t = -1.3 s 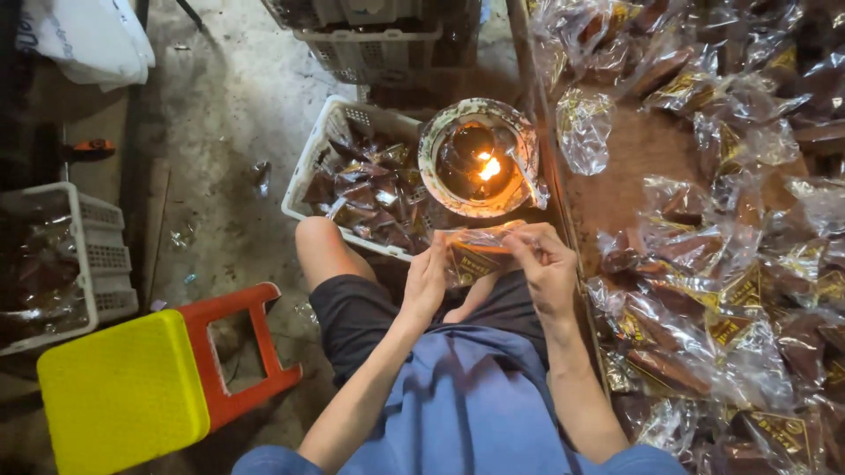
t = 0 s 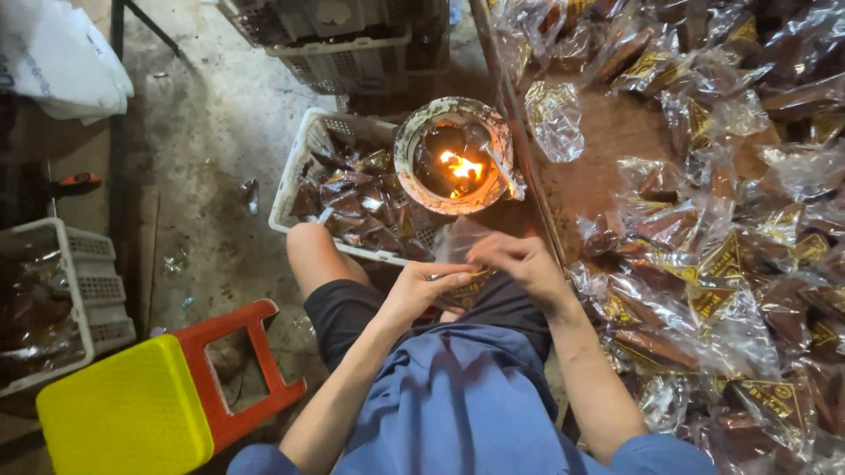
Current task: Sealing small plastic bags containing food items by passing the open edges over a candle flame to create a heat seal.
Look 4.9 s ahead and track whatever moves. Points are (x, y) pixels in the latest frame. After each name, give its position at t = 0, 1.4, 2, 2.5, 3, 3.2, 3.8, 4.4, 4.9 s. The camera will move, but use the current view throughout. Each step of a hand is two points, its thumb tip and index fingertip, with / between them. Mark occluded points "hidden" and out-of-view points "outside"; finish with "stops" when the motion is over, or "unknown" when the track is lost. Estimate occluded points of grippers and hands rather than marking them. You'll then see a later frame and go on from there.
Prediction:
clear bag of brown food with gold label: (465, 261) (461, 219) (451, 252) hidden hidden hidden hidden hidden hidden
clear bag of brown food with gold label: (599, 235) (599, 235) (599, 235) (600, 233) (482, 254) (474, 260) (463, 257) (476, 267) (476, 266)
left hand: (468, 277)/(470, 269) (415, 217)/(424, 209) (437, 232)/(450, 230) (431, 250)/(453, 251) (474, 251)/(481, 242) (467, 251)/(467, 241) (468, 261)/(455, 260) (454, 258)/(465, 268) (484, 291)/(483, 285)
right hand: (477, 259)/(473, 264) (458, 195)/(453, 204) (460, 219)/(466, 195) (594, 256)/(596, 220) (484, 275)/(494, 244) (492, 243)/(492, 235) (482, 259)/(488, 258) (500, 232)/(484, 247) (504, 237)/(497, 224)

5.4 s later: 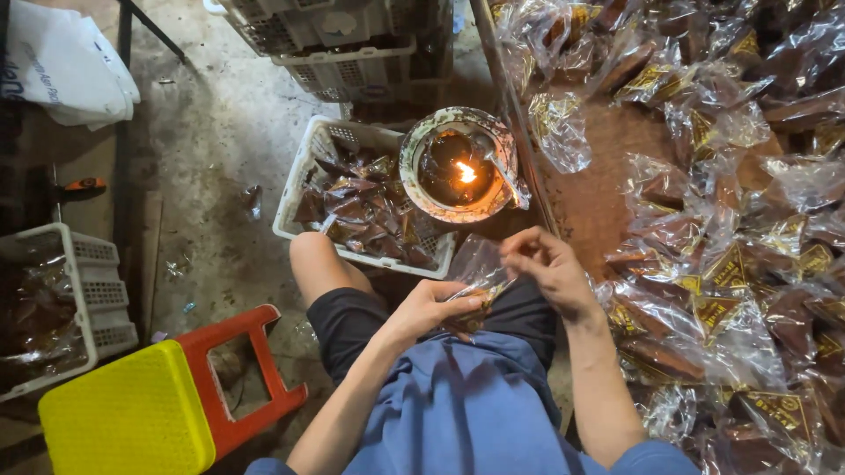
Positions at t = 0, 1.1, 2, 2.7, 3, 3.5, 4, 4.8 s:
clear bag of brown food with gold label: (475, 281) (464, 262) (445, 254) hidden hidden hidden hidden hidden
clear bag of brown food with gold label: (656, 185) (656, 185) (656, 185) (661, 184) (649, 163) (469, 283) stops
left hand: (480, 304)/(482, 297) (449, 248)/(465, 249) (433, 235)/(440, 237) (412, 268)/(426, 267) (437, 281)/(451, 282) (464, 263)/(466, 256) (461, 304)/(454, 254) (452, 271)/(453, 262)
right hand: (504, 258)/(510, 249) (462, 250)/(459, 266) (435, 260)/(434, 245) (648, 201)/(663, 174) (628, 168)/(637, 166) (485, 246)/(485, 252) (506, 237)/(502, 262) (493, 250)/(486, 259)

